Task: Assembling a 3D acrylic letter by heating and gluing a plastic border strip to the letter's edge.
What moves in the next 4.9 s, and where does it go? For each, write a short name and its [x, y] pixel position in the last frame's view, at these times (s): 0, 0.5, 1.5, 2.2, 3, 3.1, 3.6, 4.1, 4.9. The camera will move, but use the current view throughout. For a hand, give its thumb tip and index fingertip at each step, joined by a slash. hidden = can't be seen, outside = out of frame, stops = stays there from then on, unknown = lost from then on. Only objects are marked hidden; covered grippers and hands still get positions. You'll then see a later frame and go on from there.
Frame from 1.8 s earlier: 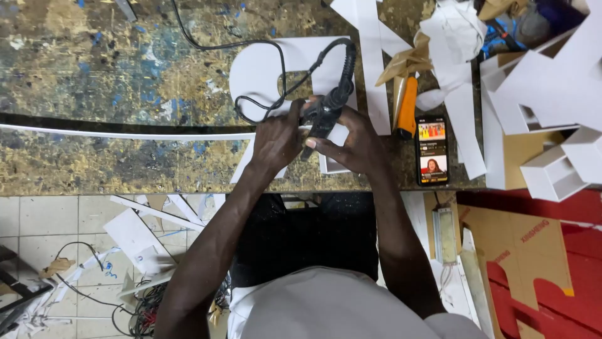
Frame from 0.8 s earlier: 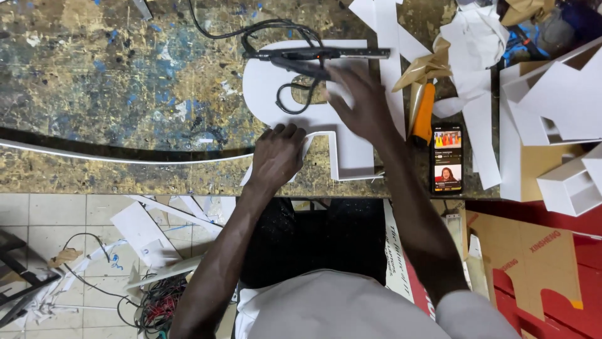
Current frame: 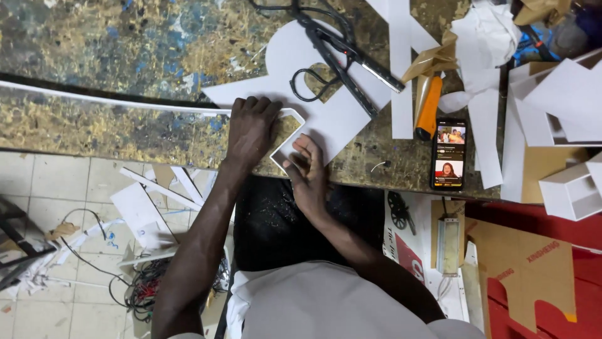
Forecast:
white acrylic letter R: [306, 97] [287, 91] [282, 88] stops
right hand: [285, 162]/[302, 139] [289, 126]/[295, 104] [289, 134]/[283, 107] [287, 133]/[286, 109] [292, 132]/[291, 110] [291, 131]/[293, 106] [288, 132]/[283, 106] [286, 128]/[282, 106] [289, 127]/[285, 106]

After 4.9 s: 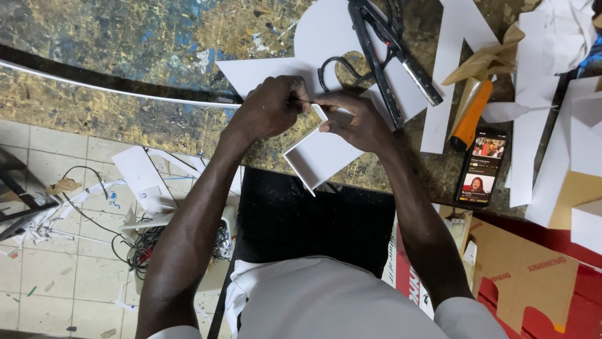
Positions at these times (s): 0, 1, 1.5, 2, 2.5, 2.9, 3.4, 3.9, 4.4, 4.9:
long white plastic border strip: [167, 100] [170, 102] [198, 107] [165, 102] [194, 90] [215, 78] [220, 75] [222, 75] [225, 74] [200, 87]
small translucent glue bottle: [499, 112] [499, 112] [499, 112] [452, 107] [370, 72] [349, 74] [347, 77] [357, 74] [359, 89] [383, 105]
left hand: [303, 108]/[306, 107] [303, 110]/[307, 108] [295, 117]/[306, 109] [301, 111]/[307, 105] [306, 108]/[311, 105] [307, 99]/[304, 93] [309, 96]/[302, 88] [309, 93]/[303, 89] [308, 94]/[302, 91] [306, 111]/[308, 98]
right hand: [317, 126]/[314, 100] [317, 130]/[315, 95] [485, 125]/[505, 131] [440, 107]/[467, 80] [360, 72]/[367, 64] [333, 64]/[343, 62] [329, 67]/[340, 64] [342, 62]/[351, 60] [346, 81]/[355, 75] [366, 105]/[394, 90]

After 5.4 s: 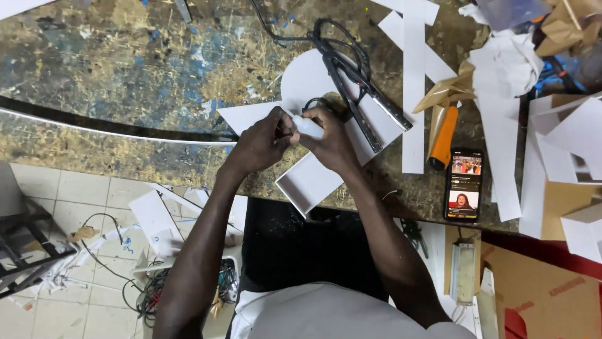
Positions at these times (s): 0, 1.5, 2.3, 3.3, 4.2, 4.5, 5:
long white plastic border strip: [165, 140] [160, 156] [160, 152] [173, 158] [183, 150] [187, 150] [189, 152]
small translucent glue bottle: [307, 127] [313, 133] [315, 134] [298, 109] [280, 111] [282, 106] [296, 97]
left hand: [292, 141]/[290, 128] [257, 153]/[251, 150] [255, 153]/[252, 151] [258, 165]/[256, 166] [256, 161]/[258, 157] stops
right hand: [296, 135]/[303, 115] [300, 137]/[309, 121] [303, 135]/[310, 123] [290, 113]/[294, 108] [271, 123]/[277, 111] [272, 119]/[276, 105] [288, 106]/[292, 98]

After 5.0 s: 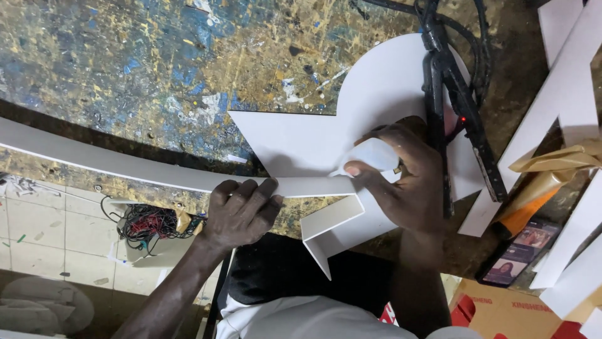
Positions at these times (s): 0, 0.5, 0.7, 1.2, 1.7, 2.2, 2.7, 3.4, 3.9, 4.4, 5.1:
long white plastic border strip: [179, 177] [180, 178] [181, 179] [155, 171] [145, 180] [137, 182] [106, 189] [152, 191] [145, 191] [102, 188] [118, 193]
small translucent glue bottle: [372, 157] [386, 157] [403, 165] [358, 198] [353, 199] [352, 202] [350, 217] [423, 239] [494, 260] [374, 313] [518, 299]
left hand: [278, 202]/[279, 199] [277, 200]/[281, 199] [275, 200]/[279, 199] [273, 196]/[277, 186] [268, 189]/[270, 191] [272, 186]/[267, 195] [273, 185]/[266, 196] [276, 184]/[265, 188] [273, 183]/[261, 182] stops
right hand: [351, 159]/[360, 142] [367, 158]/[376, 144] [394, 167]/[401, 149] [338, 207]/[357, 177] [342, 206]/[363, 175] [334, 209]/[356, 178] [333, 225]/[352, 192] [407, 244]/[437, 230] [480, 261]/[507, 259] [355, 314]/[381, 307] [500, 296]/[545, 303]

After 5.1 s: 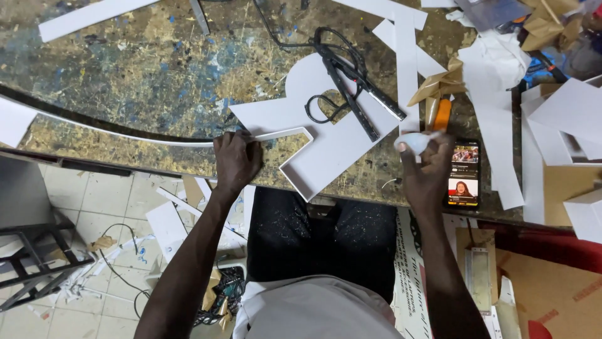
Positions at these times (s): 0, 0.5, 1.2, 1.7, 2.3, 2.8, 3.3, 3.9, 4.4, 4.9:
long white plastic border strip: [169, 142] [169, 145] [169, 142] [190, 144] [199, 148] [196, 148] [193, 150] [199, 146] [195, 148] [178, 145]
small translucent glue bottle: [414, 143] [330, 155] [310, 124] [322, 127] [406, 155] [405, 160] [406, 152] [420, 137] [429, 157] [425, 156]
right hand: [403, 147]/[428, 137] [314, 154]/[317, 147] [294, 127]/[298, 117] [306, 124]/[310, 118] [402, 157]/[412, 140] [395, 159]/[412, 145] [399, 155]/[412, 141] [413, 137]/[422, 127] [418, 169]/[455, 158] [328, 95]/[342, 56]

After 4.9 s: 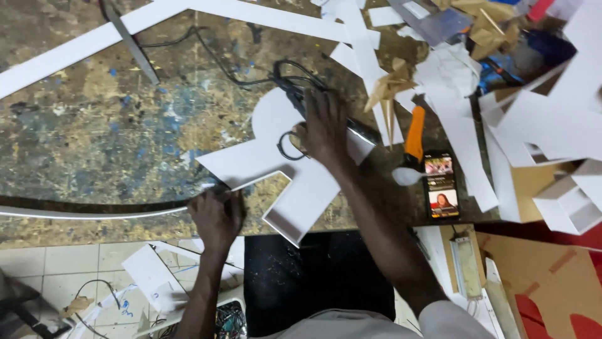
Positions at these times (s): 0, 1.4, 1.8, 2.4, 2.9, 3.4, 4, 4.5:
black hair straightener: [320, 113] [272, 152] [231, 158] [232, 162] [227, 162] [234, 152] [313, 110] [265, 170]
long white plastic border strip: [146, 215] [125, 218] [125, 217] [125, 216] [128, 216] [126, 216] [127, 215] [120, 218]
left hand: [237, 193]/[231, 193] [233, 193]/[228, 192] [232, 196]/[229, 193] [233, 200]/[229, 192] [231, 199]/[227, 187] [231, 196]/[227, 187] [227, 196]/[224, 193] [218, 197]/[219, 187]
right hand: [298, 130]/[305, 92] [256, 189]/[251, 132] [217, 199]/[208, 148] [214, 195]/[207, 151] [213, 201]/[210, 161] [212, 194]/[215, 159] [306, 112]/[308, 89] [231, 199]/[227, 162]

